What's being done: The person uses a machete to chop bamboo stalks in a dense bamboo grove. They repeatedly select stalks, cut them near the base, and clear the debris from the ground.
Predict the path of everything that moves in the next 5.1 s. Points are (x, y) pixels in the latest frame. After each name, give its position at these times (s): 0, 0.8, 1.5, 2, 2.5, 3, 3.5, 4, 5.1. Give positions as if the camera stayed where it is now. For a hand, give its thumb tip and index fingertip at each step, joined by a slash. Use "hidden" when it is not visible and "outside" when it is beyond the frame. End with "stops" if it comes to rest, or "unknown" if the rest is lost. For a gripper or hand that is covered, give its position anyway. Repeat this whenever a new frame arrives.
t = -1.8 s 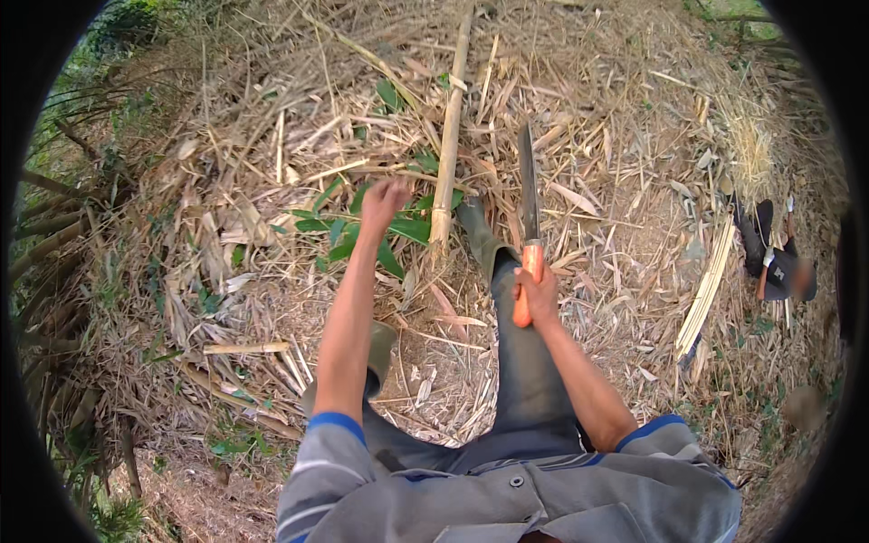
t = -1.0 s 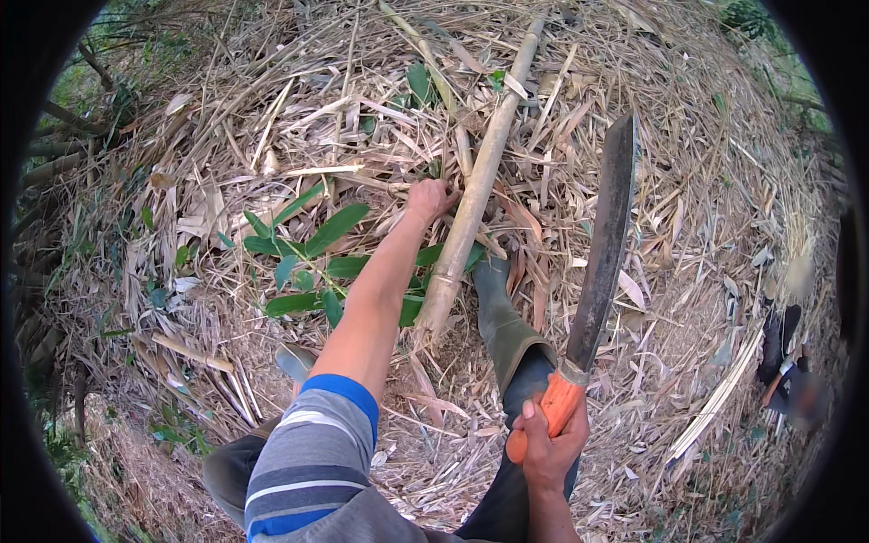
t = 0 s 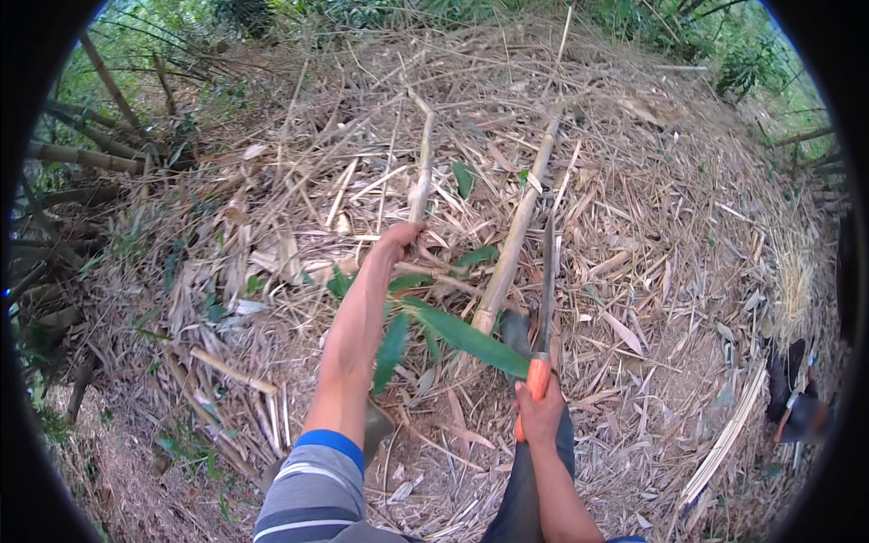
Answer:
machete with orange handle: (546, 326) (530, 343) (116, 446) (114, 477) hidden hidden hidden hidden hidden
slender bamboo stalk: (425, 163) (177, 206) hidden hidden hidden hidden hidden hidden hidden
left hand: (428, 226)/(424, 234) (182, 312)/(183, 314) unknown
right hand: (518, 391)/(533, 382) (524, 413)/(535, 394) (191, 517)/(166, 477) (149, 534)/(136, 491) unknown

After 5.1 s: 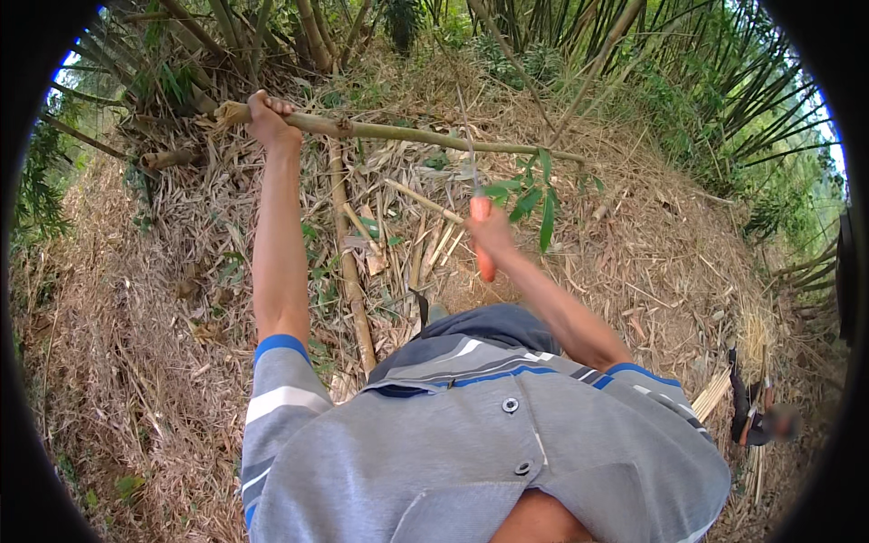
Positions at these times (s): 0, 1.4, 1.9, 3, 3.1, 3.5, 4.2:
machete with orange handle: (478, 187) (403, 27) (452, 199) (555, 254) (566, 262) (595, 333) (595, 340)
slender bamboo stalk: (373, 130) (384, 141) (382, 157) (466, 175) (479, 180) (538, 255) (499, 196)
left hand: (260, 93)/(262, 108) (282, 109)/(285, 126) (284, 114)/(288, 133) (403, 85)/(402, 95) (419, 104)/(419, 115) (521, 161)/(515, 174) (465, 108)/(462, 127)
right hand: (463, 219)/(471, 209) outside (460, 218)/(469, 209) (573, 302)/(577, 297) (589, 316)/(593, 310) (590, 370)/(595, 366) (586, 378)/(593, 377)

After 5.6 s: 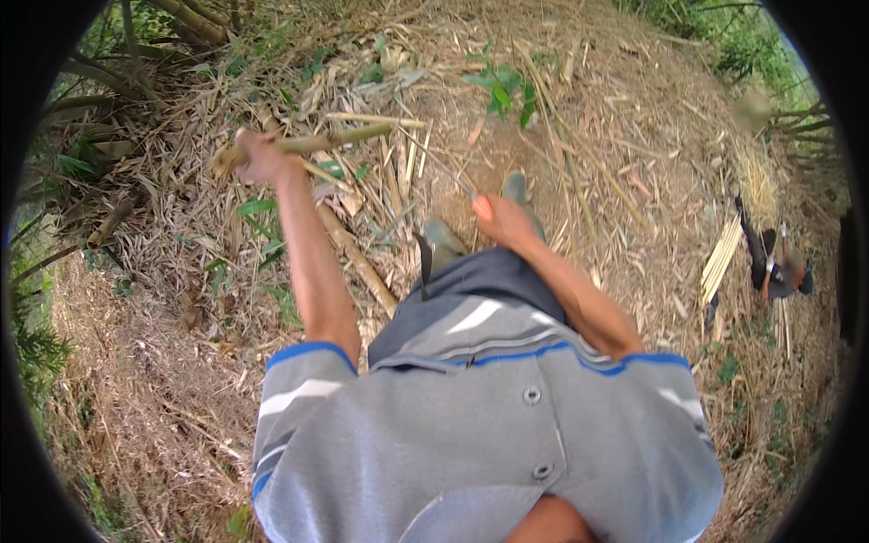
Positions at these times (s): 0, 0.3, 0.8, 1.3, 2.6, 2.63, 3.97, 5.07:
machete with orange handle: (459, 182) (492, 165) (688, 219) (656, 260) (641, 244) (635, 244) hidden (803, 442)
slender bamboo stalk: (312, 143) (317, 201) (323, 175) (323, 175) (323, 175) (323, 175) hidden hidden
thin leafy bamboo branch: (550, 122) (550, 122) (550, 122) (550, 122) (576, 116) (576, 116) (645, 101) (666, 120)
left hand: (243, 131)/(241, 136) (279, 154)/(261, 177) (559, 175)/(572, 140) (611, 180)/(618, 175) outside outside (676, 142)/(686, 102) (741, 131)/(738, 125)
right hand: (473, 207)/(482, 196) (532, 226)/(538, 213) (656, 260)/(659, 257) (631, 269)/(632, 268) (619, 258)/(626, 263) (614, 259)/(621, 263) (806, 219)/(819, 214) (810, 420)/(804, 424)

